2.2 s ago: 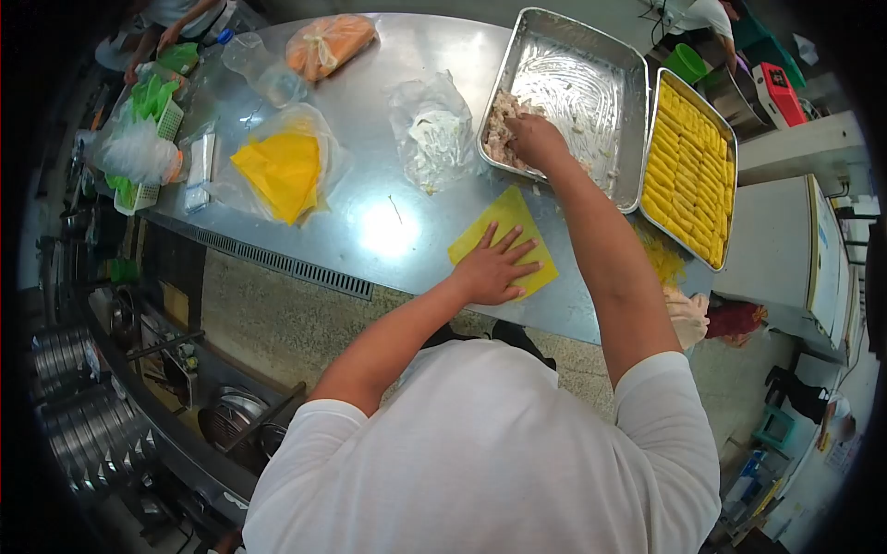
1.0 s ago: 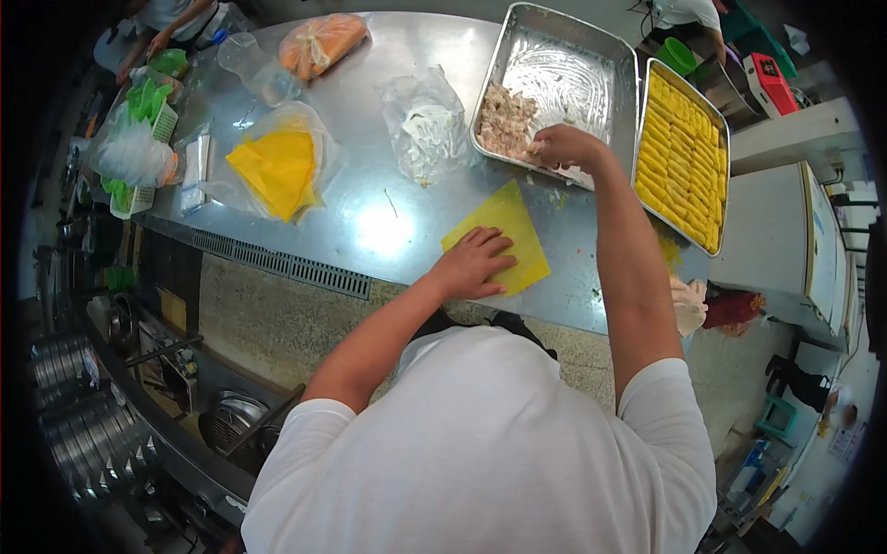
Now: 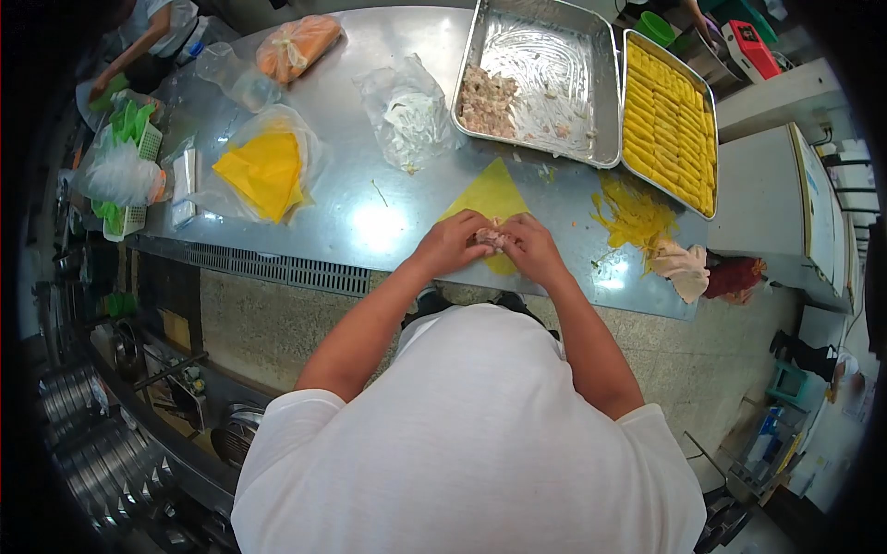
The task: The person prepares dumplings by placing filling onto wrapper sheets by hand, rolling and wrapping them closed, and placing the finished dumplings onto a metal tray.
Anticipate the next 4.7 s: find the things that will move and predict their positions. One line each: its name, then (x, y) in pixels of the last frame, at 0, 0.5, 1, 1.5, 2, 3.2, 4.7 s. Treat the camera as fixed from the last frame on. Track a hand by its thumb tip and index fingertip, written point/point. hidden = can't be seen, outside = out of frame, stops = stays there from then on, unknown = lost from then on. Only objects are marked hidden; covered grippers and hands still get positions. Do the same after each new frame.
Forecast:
left hand: (490, 250)/(488, 228) (496, 244)/(498, 211) (492, 256)/(496, 225) (492, 252)/(493, 221) (492, 246)/(489, 231) (492, 252)/(496, 219) (457, 227)/(450, 226)
right hand: (502, 241)/(499, 232) (495, 237)/(496, 226) (579, 147)/(586, 143) (501, 245)/(496, 229) (505, 239)/(505, 228) (516, 230)/(510, 226) (585, 130)/(585, 130)

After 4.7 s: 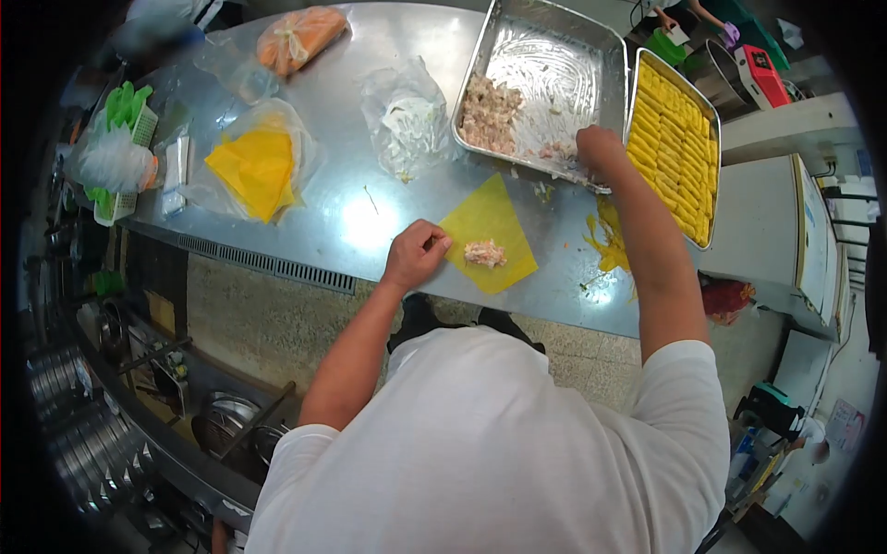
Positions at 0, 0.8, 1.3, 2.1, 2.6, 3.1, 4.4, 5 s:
left hand: (448, 243)/(441, 241) (447, 241)/(441, 228) (502, 262)/(499, 255) (439, 243)/(437, 234) (475, 248)/(475, 224) (472, 249)/(474, 239) (470, 230)/(487, 218) (464, 266)/(475, 246)
right hand: (587, 150)/(587, 149) (500, 256)/(495, 252) (501, 244)/(497, 239) (515, 267)/(514, 248) (518, 281)/(536, 264) (526, 272)/(534, 258) (486, 263)/(486, 249) (489, 263)/(488, 243)

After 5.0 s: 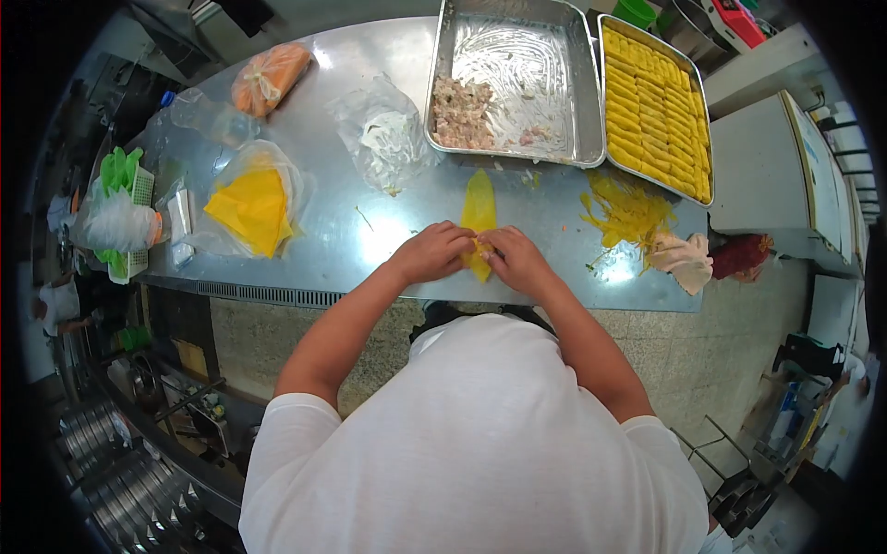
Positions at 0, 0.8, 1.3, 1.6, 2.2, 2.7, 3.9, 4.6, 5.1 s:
yellow wrapper sheet: (480, 226) (479, 214) (481, 216) (482, 210) (480, 200) (460, 245) (455, 247) stops
left hand: (464, 267)/(471, 245) (476, 238)/(475, 228) (476, 232)/(476, 218) (476, 221)/(476, 210) (477, 206)/(477, 195) (445, 256)/(447, 242) (443, 260)/(442, 245) stops
right hand: (488, 259)/(482, 240) (487, 246)/(484, 229) (487, 234)/(483, 219) (487, 223)/(483, 210) (487, 204)/(487, 193) (463, 231)/(450, 217) (413, 183)/(401, 162) (437, 186)/(424, 179) (492, 242)/(468, 225)

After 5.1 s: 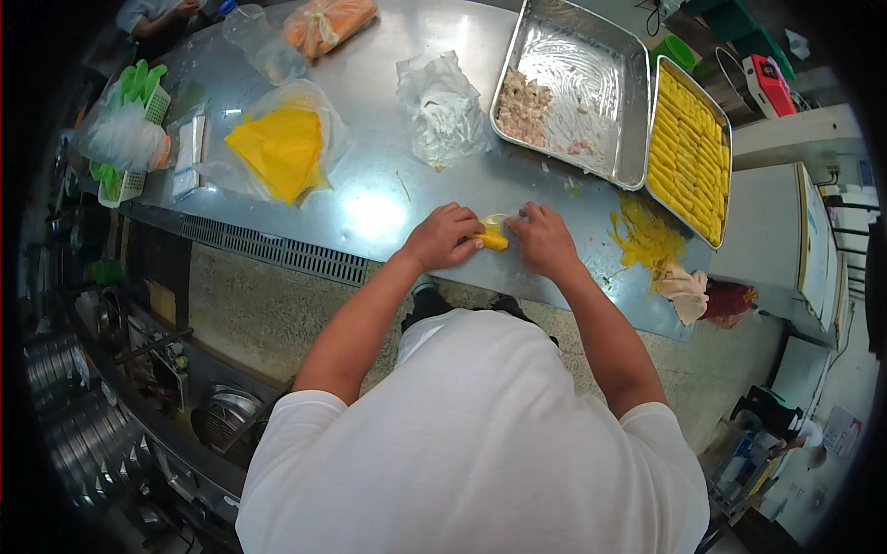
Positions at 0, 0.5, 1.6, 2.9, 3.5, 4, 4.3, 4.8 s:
yellow wrapper sheet: (492, 238) (492, 240) (496, 216) (681, 123) hidden hidden hidden hidden
yellow wrapper sheet: hidden hidden hidden hidden (286, 146) (267, 141) (266, 142) (286, 159)
left hand: (478, 245)/(481, 232) (480, 242)/(482, 232) (495, 221)/(495, 212) (524, 228)/(519, 221) (387, 154)/(386, 154) (314, 152)/(300, 148) (311, 157)/(304, 154) (294, 153)/(296, 156)
right hand: (528, 237)/(507, 216) (525, 241)/(508, 226) (504, 223)/(503, 207) (684, 126)/(674, 113) (652, 161)/(648, 154) (485, 202)/(483, 195) (361, 179)/(361, 173) (318, 178)/(315, 168)

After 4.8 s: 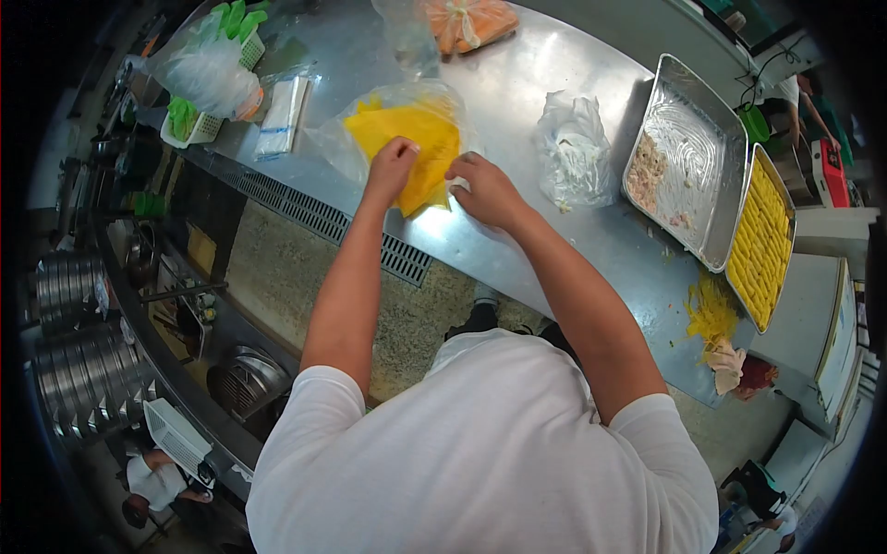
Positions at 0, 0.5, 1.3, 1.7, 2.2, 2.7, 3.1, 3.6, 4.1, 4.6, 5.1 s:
yellow wrapper sheet: (420, 158) (495, 182) (613, 287) (615, 287) (616, 279) (603, 267) (624, 264) (638, 287) stops
thin yellow wrapper strip: hidden hidden hidden hidden (619, 300) (639, 355) (726, 322) (716, 339) (716, 340) hidden hidden
left hand: (419, 151)/(418, 154) (533, 232)/(537, 214) (606, 308)/(610, 295) (611, 307)/(610, 300) (625, 298)/(622, 292) (612, 250)/(604, 250) (618, 300)/(624, 282) (619, 321)/(625, 314) (628, 290)/(634, 275) (627, 298)/(635, 276) (626, 304)/(636, 273)
right hand: (452, 189)/(449, 177) (538, 194)/(531, 194) (668, 280)/(667, 278) (730, 310)/(730, 307) (622, 298)/(622, 300) (658, 356)/(657, 354) (733, 316)/(732, 314) (730, 329)/(731, 328) (719, 332)/(723, 334) (745, 308)/(746, 308) (659, 181)/(652, 151)

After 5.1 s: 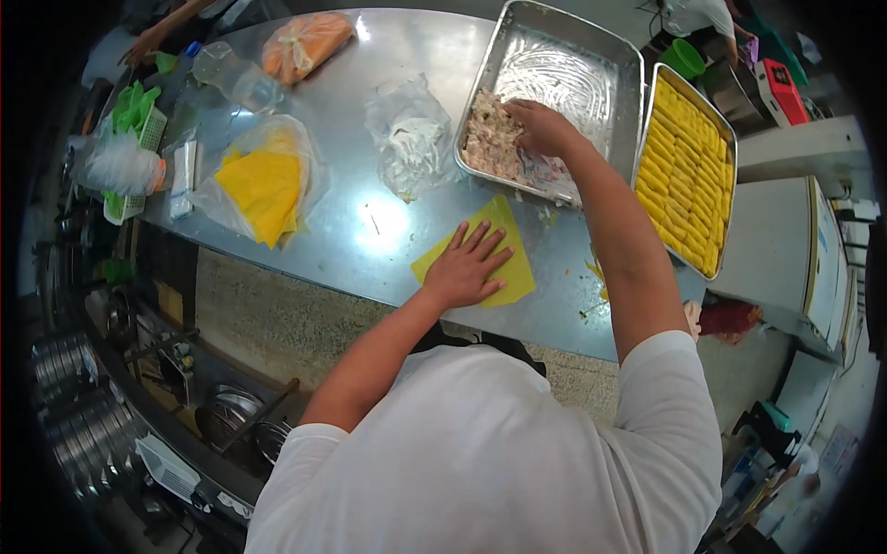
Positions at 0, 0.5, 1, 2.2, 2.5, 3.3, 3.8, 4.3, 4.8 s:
portion of minced meat filling: hidden (548, 158) (508, 255) (485, 276) stops
left hand: (503, 281)/(509, 246) (505, 284)/(510, 252) (483, 285)/(493, 267) (480, 292)/(480, 263) (479, 293)/(478, 267) (480, 290)/(485, 268) (477, 288)/(482, 271) (481, 292)/(484, 272) (474, 287)/(475, 267)
right hand: (522, 136)/(506, 107) (549, 162)/(546, 153) (501, 280)/(502, 256) (508, 193)/(516, 170) (519, 196)/(512, 184) (490, 293)/(490, 279) (497, 291)/(498, 280) (495, 292)/(495, 279) (546, 257)/(556, 236)

